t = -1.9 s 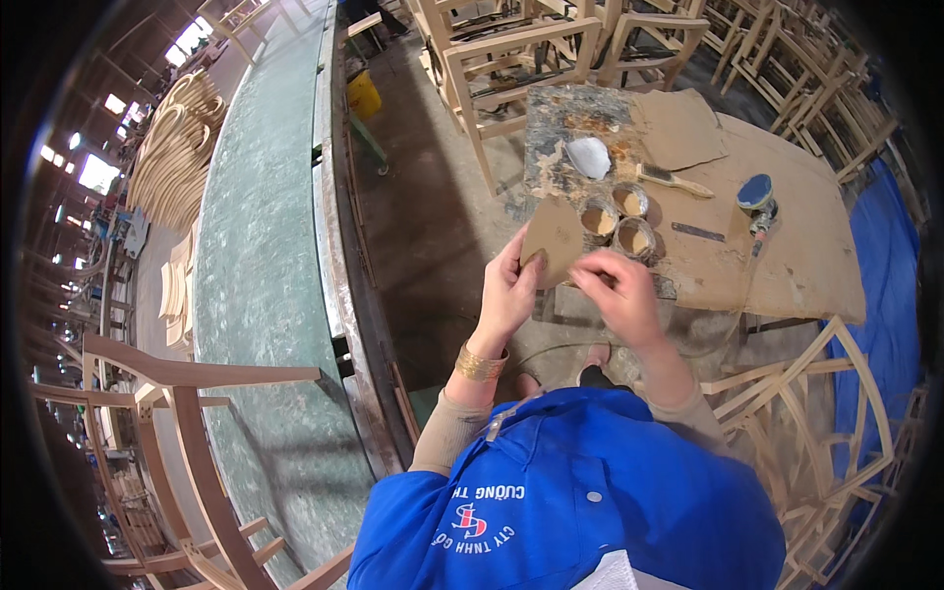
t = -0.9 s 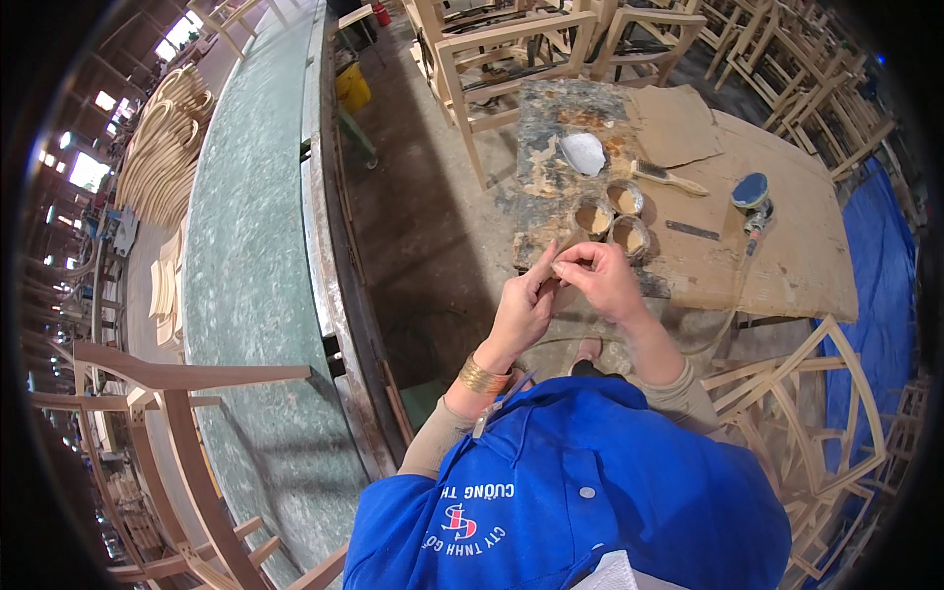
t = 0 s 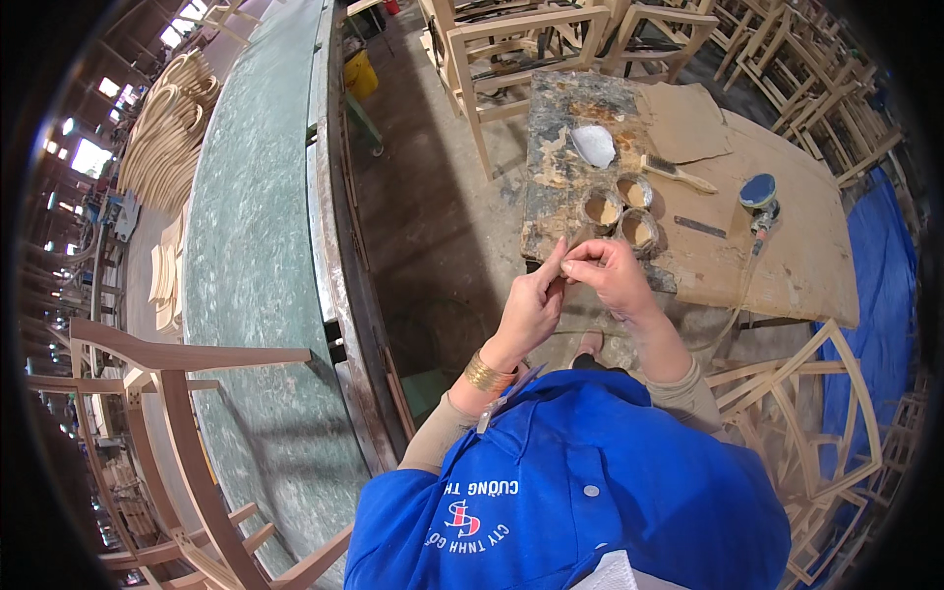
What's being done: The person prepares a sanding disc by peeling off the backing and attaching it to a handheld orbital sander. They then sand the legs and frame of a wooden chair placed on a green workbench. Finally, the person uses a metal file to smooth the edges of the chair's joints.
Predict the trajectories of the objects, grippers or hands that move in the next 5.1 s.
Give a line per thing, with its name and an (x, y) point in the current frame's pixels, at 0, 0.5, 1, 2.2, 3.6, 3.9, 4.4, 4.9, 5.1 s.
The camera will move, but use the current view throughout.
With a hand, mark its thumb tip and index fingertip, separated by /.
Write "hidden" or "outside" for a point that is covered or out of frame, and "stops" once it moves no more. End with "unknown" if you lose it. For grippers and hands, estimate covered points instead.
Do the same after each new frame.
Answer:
blue sanding disc: (565, 263) (568, 264) (573, 286) (581, 272) (571, 277) (563, 289) (578, 284) stops
tan disc backing paper: (568, 260) (571, 259) (573, 286) (583, 268) (571, 274) (563, 289) (579, 282) stops
left hand: (558, 286)/(565, 237) (561, 292)/(565, 246) (556, 287)/(559, 250) (570, 295)/(578, 263) (549, 291)/(553, 290) (552, 301)/(559, 300) (558, 309)/(561, 308) stops
right hand: (569, 266)/(564, 268) (567, 276)/(563, 276) (589, 262)/(588, 261) (578, 282)/(578, 283) (566, 288)/(565, 284) (571, 296)/(572, 293) (575, 305)/(575, 299) stops

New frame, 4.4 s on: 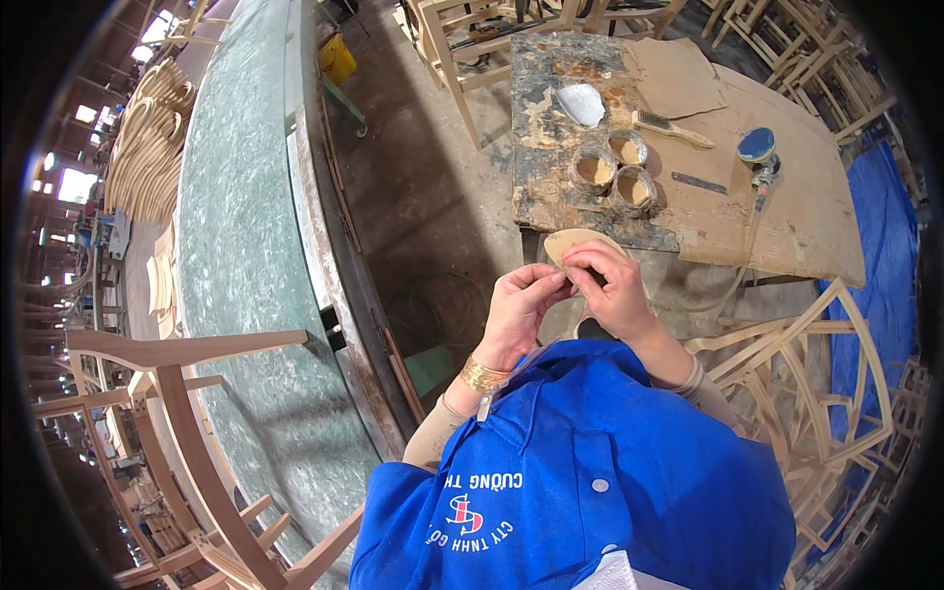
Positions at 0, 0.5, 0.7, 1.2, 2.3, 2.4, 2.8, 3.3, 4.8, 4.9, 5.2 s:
blue sanding disc: (575, 248) (573, 251) (573, 252) (586, 249) (732, 212) (734, 212) (737, 213) (733, 214) (738, 219) (736, 219) (719, 232)
tan disc backing paper: (575, 245) (573, 248) (573, 250) (587, 246) (738, 209) (739, 210) (743, 210) (738, 211) (743, 216) (741, 215) (729, 228)
left hand: (556, 275)/(559, 274) (560, 280)/(562, 275) (560, 281)/(564, 277) (571, 275)/(575, 273) (711, 234)/(710, 234) (714, 234)/(713, 235) (716, 234)/(716, 236) (717, 235)/(716, 237) (721, 241)/(721, 241) (721, 240)/(721, 240) (712, 233)/(713, 236)
right hand: (573, 270)/(573, 264) (575, 272)/(576, 268) (576, 273)/(576, 269) (588, 272)/(587, 264) (724, 236)/(722, 235) (726, 236)/(725, 236) (730, 235)/(731, 236) (727, 239)/(726, 241) stops

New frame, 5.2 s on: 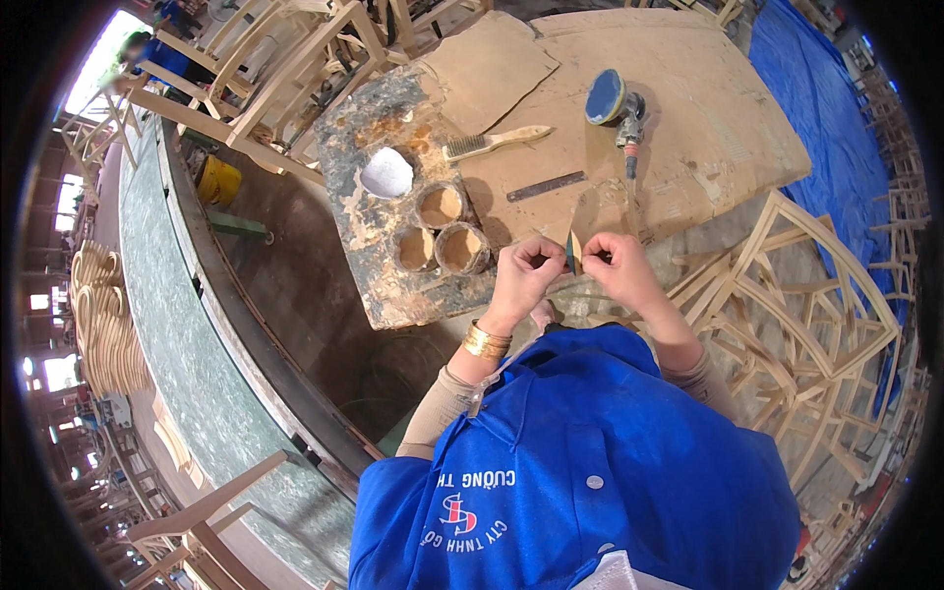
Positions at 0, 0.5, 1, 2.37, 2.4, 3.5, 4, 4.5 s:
blue sanding disc: (571, 251) (556, 242) (510, 251) (443, 229) (437, 233) (461, 238) (495, 231) (503, 212)
tan disc backing paper: (578, 243) (569, 231) (528, 247) (501, 207) (496, 208) (494, 172) stops
left hand: (561, 258)/(564, 259) (542, 254)/(542, 254) (503, 229)/(520, 186) (412, 245)/(428, 222) (405, 250)/(421, 226) (387, 283)/(438, 220) (434, 237)/(481, 197) (465, 232)/(478, 176)
right hand: (587, 260)/(588, 260) (578, 234)/(583, 232) (535, 237)/(542, 236) (528, 174)/(531, 183) (524, 173)/(527, 181) (478, 207)/(466, 201) (518, 209)/(523, 192) (599, 154)/(602, 149)

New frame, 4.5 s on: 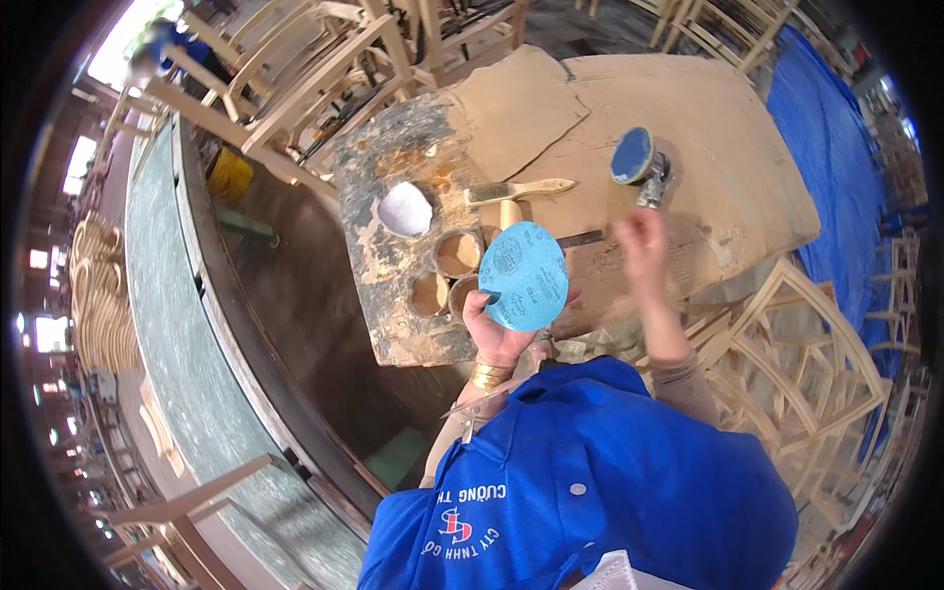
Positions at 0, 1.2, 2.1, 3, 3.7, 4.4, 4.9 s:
blue sanding disc: (524, 276) (331, 395) hidden (295, 449) (306, 442) hidden hidden
handheld orbital sander: (643, 165) (367, 327) (328, 421) (335, 414) (334, 418) (349, 424) (287, 425)
left hand: (485, 295)/(502, 234) (298, 425)/(297, 359) unknown
right hand: (622, 220)/(625, 213) (451, 357)/(453, 336) (395, 434)/(376, 419) (406, 430)/(391, 416) (402, 431)/(387, 417) (415, 436)/(412, 421) (322, 429)/(333, 431)

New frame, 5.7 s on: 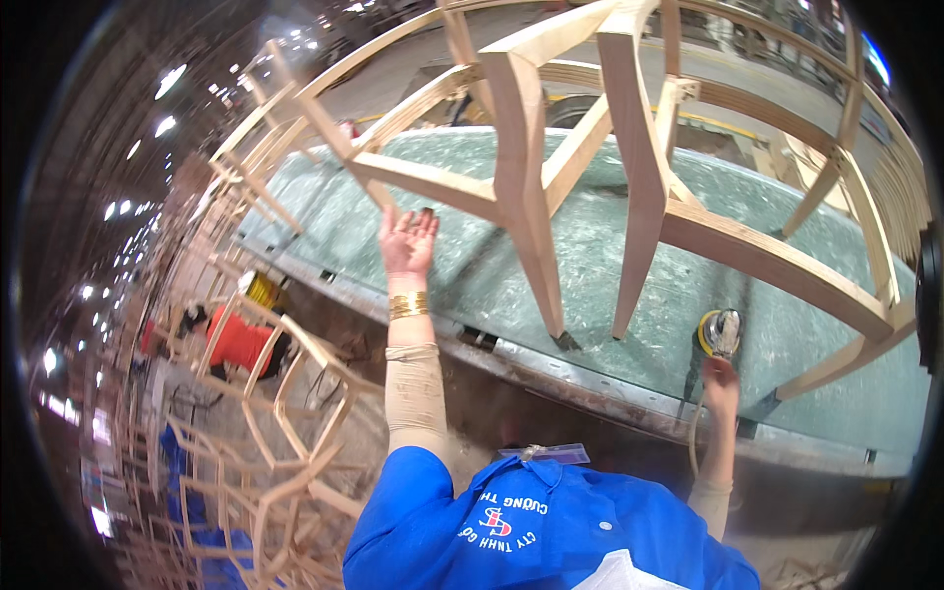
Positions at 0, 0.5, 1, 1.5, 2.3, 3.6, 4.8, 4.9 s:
handheld orbital sander: (720, 333) (728, 332) (728, 332) (728, 332) (718, 339) (813, 408) (785, 367) (784, 363)
wooden armchair frame: (752, 184) (752, 184) (752, 184) (752, 184) (789, 174) (714, 126) (800, 164) (796, 162)
wooden armchair frame: (457, 133) (424, 107) (356, 99) (376, 92) stops
left hand: (384, 208)/(411, 208) (383, 161)/(400, 162) (294, 164)/(309, 164) (330, 196)/(320, 192) (637, 135)/(586, 83) (681, 161)/(675, 162) (834, 223)/(798, 173) (826, 223)/(799, 171)
right hand: (705, 365)/(704, 362) (505, 260)/(558, 251) (387, 214)/(395, 182) (600, 319)/(612, 317) (721, 346)/(743, 321) (790, 441)/(840, 473) (793, 379)/(821, 359) (793, 375)/(819, 355)

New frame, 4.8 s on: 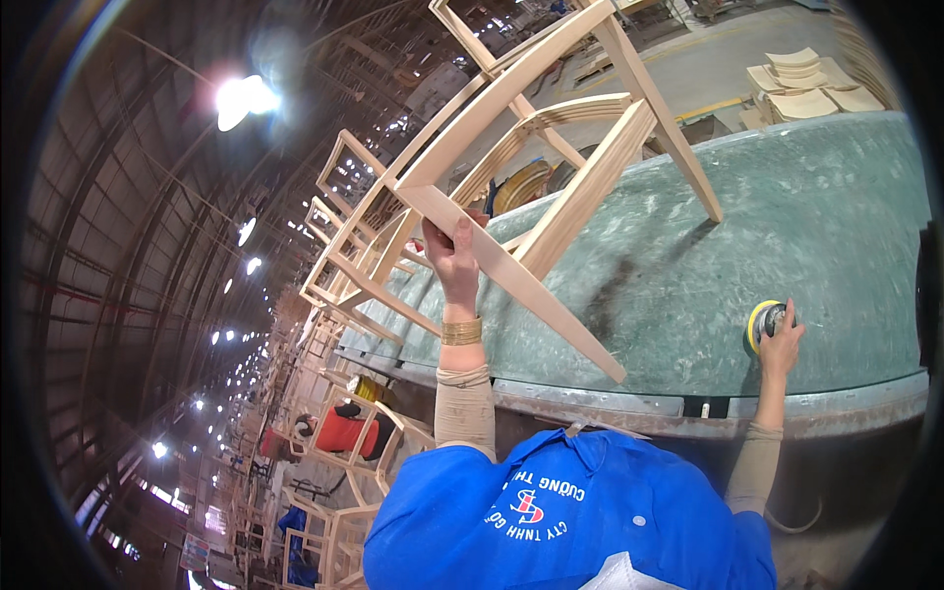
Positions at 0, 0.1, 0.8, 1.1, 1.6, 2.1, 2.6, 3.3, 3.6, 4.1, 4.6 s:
handheld orbital sander: (769, 326) (768, 323) (730, 302) (727, 306) (754, 343) (746, 350) (761, 351) stops
wooden armchair frame: (538, 162) (539, 163) (536, 176) (542, 173) (542, 173) (555, 165) (562, 164) (551, 151) (536, 185) (506, 173) (511, 183)
left hand: (444, 225)/(453, 205) (459, 223)/(447, 206) (436, 240)/(446, 235) (463, 268)/(462, 269) (451, 286)/(454, 288) (486, 213)/(480, 191) (434, 194)/(438, 189) (502, 246)/(511, 233) (534, 371)/(556, 361) (389, 222)/(391, 201) (412, 245)/(412, 234)
right hand: (769, 335)/(793, 296) (770, 331)/(791, 292) (721, 314)/(750, 273) (722, 321)/(747, 274) (741, 353)/(763, 312) (689, 344)/(714, 337) (545, 297)/(587, 271) (503, 329)/(525, 304) outside outside unknown

